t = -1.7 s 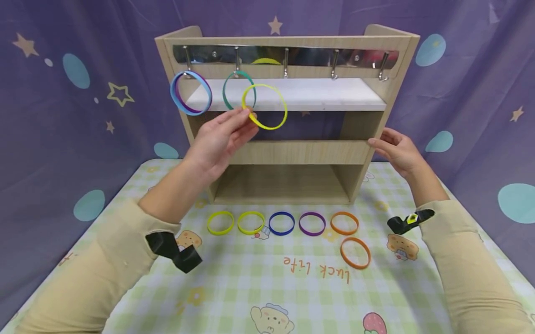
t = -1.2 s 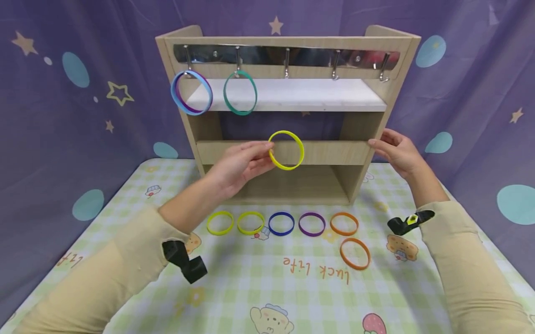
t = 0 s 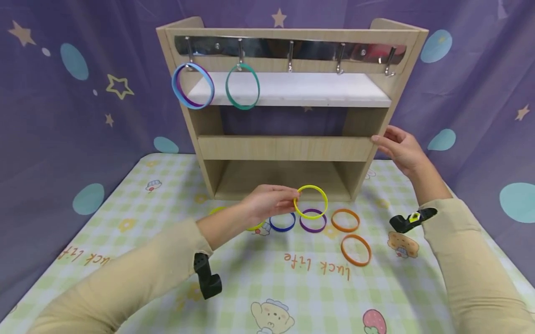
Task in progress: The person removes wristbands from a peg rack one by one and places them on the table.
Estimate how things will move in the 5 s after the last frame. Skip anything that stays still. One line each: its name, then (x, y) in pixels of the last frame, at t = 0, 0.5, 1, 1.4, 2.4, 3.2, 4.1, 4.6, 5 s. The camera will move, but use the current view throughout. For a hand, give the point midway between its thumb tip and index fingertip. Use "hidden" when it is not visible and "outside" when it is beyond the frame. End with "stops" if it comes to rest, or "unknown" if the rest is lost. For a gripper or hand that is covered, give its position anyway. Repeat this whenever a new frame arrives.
yellow wristband: (310, 201) (317, 222) (319, 240) (321, 246) (321, 248) stops
left hand: (293, 195) (301, 216) (304, 234) (306, 241) (304, 244) (303, 246) (280, 201) (252, 141) (234, 114)

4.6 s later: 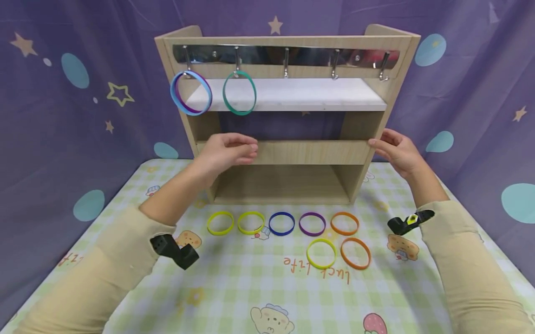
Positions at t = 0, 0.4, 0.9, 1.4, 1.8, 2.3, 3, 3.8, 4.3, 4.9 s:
green wristband: (240, 93) (240, 93) (240, 93) (247, 86) (249, 86) (272, 129) (284, 169) (285, 216) (287, 234) (285, 252)
left hand: (250, 146) (231, 119) (230, 110) (232, 99) (232, 98) (248, 131) (262, 165) (266, 210) (268, 226) (269, 242)

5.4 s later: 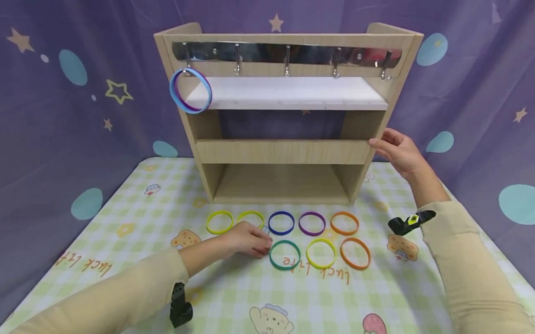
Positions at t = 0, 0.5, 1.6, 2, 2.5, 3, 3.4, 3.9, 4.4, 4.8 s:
light blue wristband: (191, 91) (191, 91) (191, 91) (191, 91) (189, 89) (190, 86) (192, 85) (235, 162) (249, 200) (251, 216)
left hand: (266, 244) (260, 240) (202, 155) (185, 124) (179, 106) (179, 98) (175, 92) (217, 150) (235, 190) (238, 208)

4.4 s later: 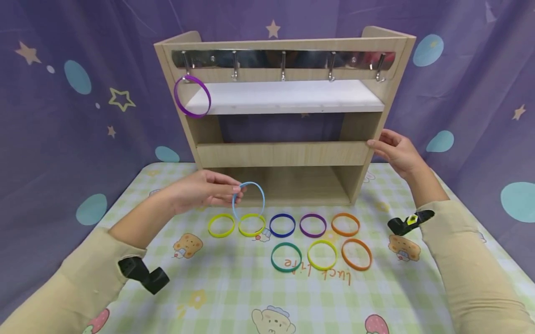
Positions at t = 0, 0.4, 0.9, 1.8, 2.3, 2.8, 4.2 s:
light blue wristband: (248, 202) (251, 218) (252, 238) (254, 255) (254, 257) stops
left hand: (234, 192) (238, 211) (240, 232) (242, 246) (241, 249) (242, 251) (224, 185)

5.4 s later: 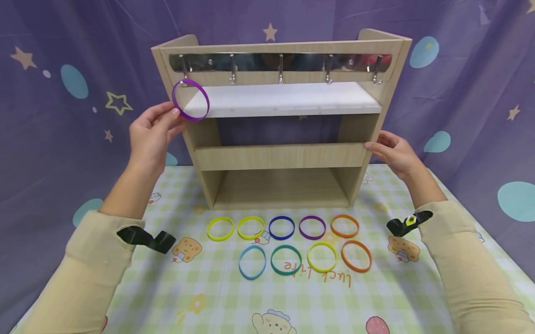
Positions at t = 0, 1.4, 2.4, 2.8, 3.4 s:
purple wristband: (191, 100) (203, 108) (223, 175) (223, 197) (222, 234)
left hand: (173, 106) (183, 109) (206, 168) (206, 191) (210, 228)

